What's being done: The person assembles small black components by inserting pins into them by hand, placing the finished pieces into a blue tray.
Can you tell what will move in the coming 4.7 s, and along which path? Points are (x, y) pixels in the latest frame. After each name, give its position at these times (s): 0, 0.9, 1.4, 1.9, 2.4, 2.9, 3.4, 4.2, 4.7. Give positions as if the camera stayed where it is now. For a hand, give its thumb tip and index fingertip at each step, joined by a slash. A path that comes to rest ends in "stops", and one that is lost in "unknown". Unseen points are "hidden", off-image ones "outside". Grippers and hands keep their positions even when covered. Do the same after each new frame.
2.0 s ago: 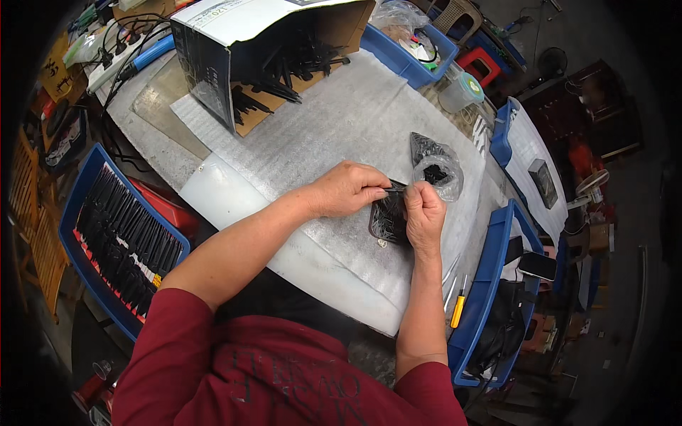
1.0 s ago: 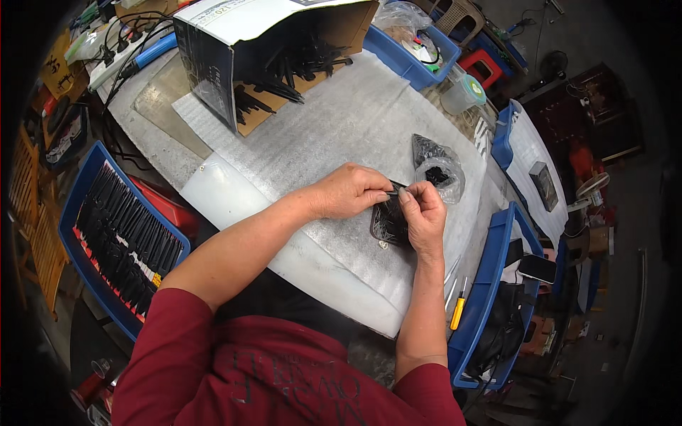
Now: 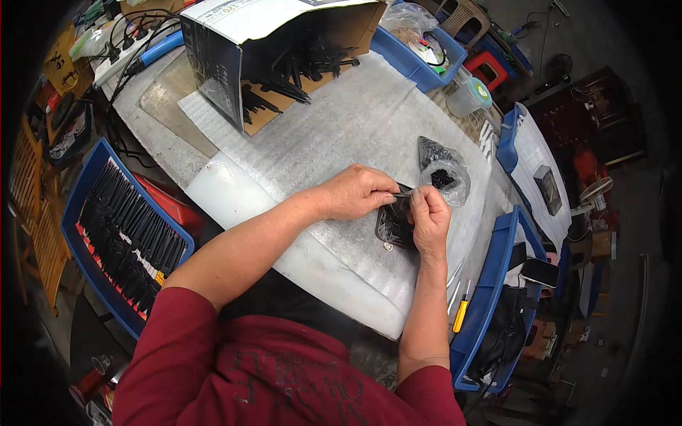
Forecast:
black plastic pen-like component: (400, 195) (399, 194) (397, 193) (394, 195) (393, 186) (414, 166) (156, 191) hidden hidden
right hand: (409, 197)/(411, 194) (409, 194)/(409, 196) (407, 194)/(407, 197) (402, 196)/(404, 196) (402, 186)/(404, 192) (435, 182)/(433, 172) (445, 174)/(441, 168) (449, 181)/(445, 175) (435, 182)/(431, 180)

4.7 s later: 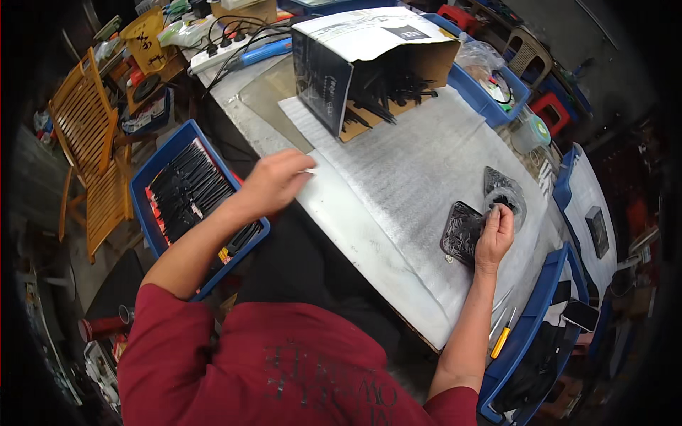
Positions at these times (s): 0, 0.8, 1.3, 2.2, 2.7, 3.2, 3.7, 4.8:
black plastic pen-like component: hidden hidden (419, 131) (458, 178) (460, 178) (461, 178) (461, 180) (464, 208)
left hand: (305, 174)/(310, 164) (368, 119)/(371, 116) (413, 133)/(419, 130) (458, 185)/(460, 181) (460, 186)/(461, 182) (459, 186)/(461, 182) (461, 186)/(462, 182) (459, 210)/(464, 204)
right hand: (495, 208)/(492, 206) (493, 204)/(488, 204) (497, 205)/(493, 203) (471, 225)/(475, 225) (471, 224)/(474, 224) (475, 223)/(479, 221) (470, 224)/(472, 224) (480, 220)/(490, 207)

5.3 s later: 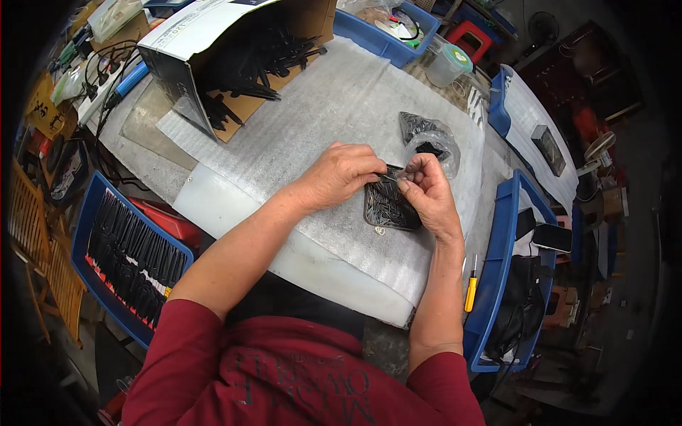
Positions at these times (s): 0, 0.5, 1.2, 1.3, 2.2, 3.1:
black plastic pen-like component: (382, 176) (382, 179) (381, 166) (380, 165) (385, 164) (385, 159)
left hand: (376, 178)/(381, 172) (377, 183)/(381, 176) (375, 169)/(378, 161) (375, 168)/(378, 161) (379, 168)/(381, 161) (382, 165)/(388, 160)
right hand: (403, 182)/(409, 166) (398, 183)/(402, 170) (440, 160)/(439, 157) (436, 159)/(437, 151) (437, 151)/(437, 149) (392, 168)/(396, 159)

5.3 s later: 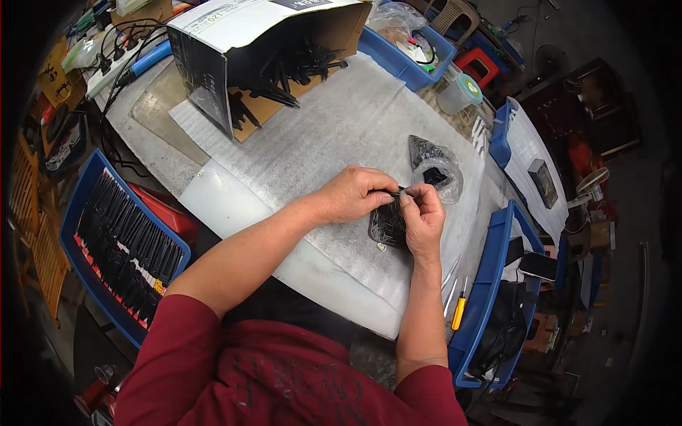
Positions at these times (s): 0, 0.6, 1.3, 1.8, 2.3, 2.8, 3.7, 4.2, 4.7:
black plastic pen-like component: (393, 194) (392, 193) (395, 194) (395, 193) (394, 194) (395, 194) (394, 191) (334, 208) (262, 228)
left hand: (389, 200)/(395, 191) (389, 200)/(395, 192) (388, 199)/(394, 190) (389, 199)/(395, 190) (389, 200)/(394, 191) (389, 199)/(393, 191) (386, 195)/(391, 187) (396, 197)/(393, 192) (252, 236)/(249, 231)
right hand: (404, 194)/(407, 193) (403, 195)/(404, 196) (412, 190)/(408, 195) (408, 192)/(405, 195) (406, 192)/(404, 197) (406, 192)/(404, 197) (403, 189)/(402, 195) (414, 181)/(416, 190) (432, 177)/(427, 165)

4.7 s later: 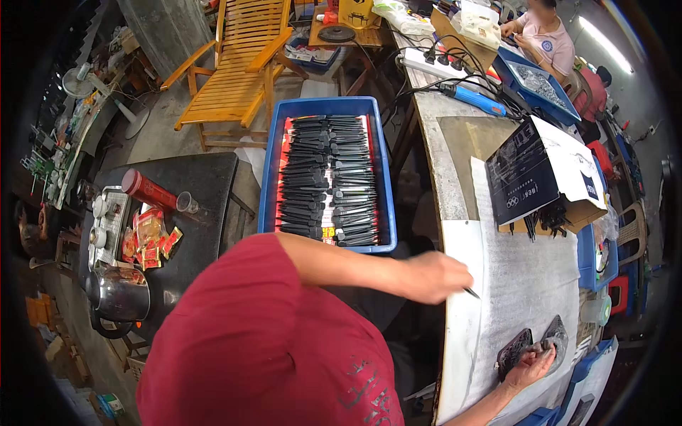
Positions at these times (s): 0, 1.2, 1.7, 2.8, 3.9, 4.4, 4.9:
left hand: (458, 288)/(460, 284) (349, 153)/(357, 151) (380, 158)/(387, 151) (508, 223)/(510, 220) (533, 322)/(537, 319) (531, 326)/(535, 323) (528, 333)/(531, 331)
right hand: (549, 350)/(551, 340) (548, 358)/(548, 352) (541, 356)/(544, 350) (539, 345)/(536, 342) (518, 345)/(522, 344) (521, 347)/(522, 346) (532, 348)/(533, 346)

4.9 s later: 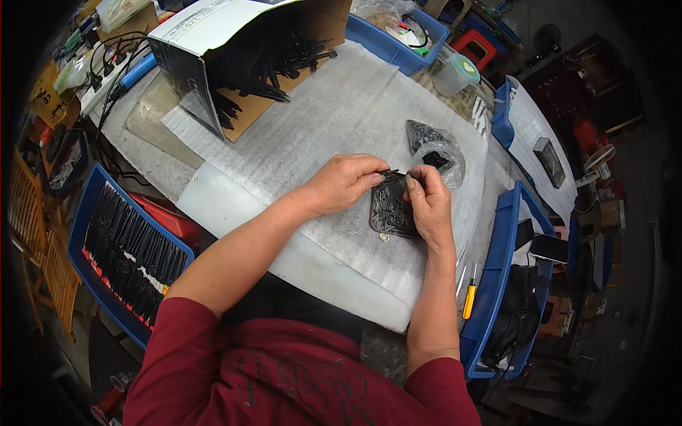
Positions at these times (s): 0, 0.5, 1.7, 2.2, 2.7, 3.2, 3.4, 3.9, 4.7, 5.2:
thin metal pin: (403, 175) (404, 178) (396, 188) (398, 183) hidden hidden hidden hidden hidden hidden
right hand: (410, 180)/(410, 177) (411, 182)/(415, 171) (405, 188)/(409, 175) (407, 182)/(409, 181) (430, 170)/(424, 172) (437, 170)/(432, 160) (435, 168)/(434, 164) (437, 169)/(441, 164) (397, 172)/(398, 160) (414, 167)/(413, 164)

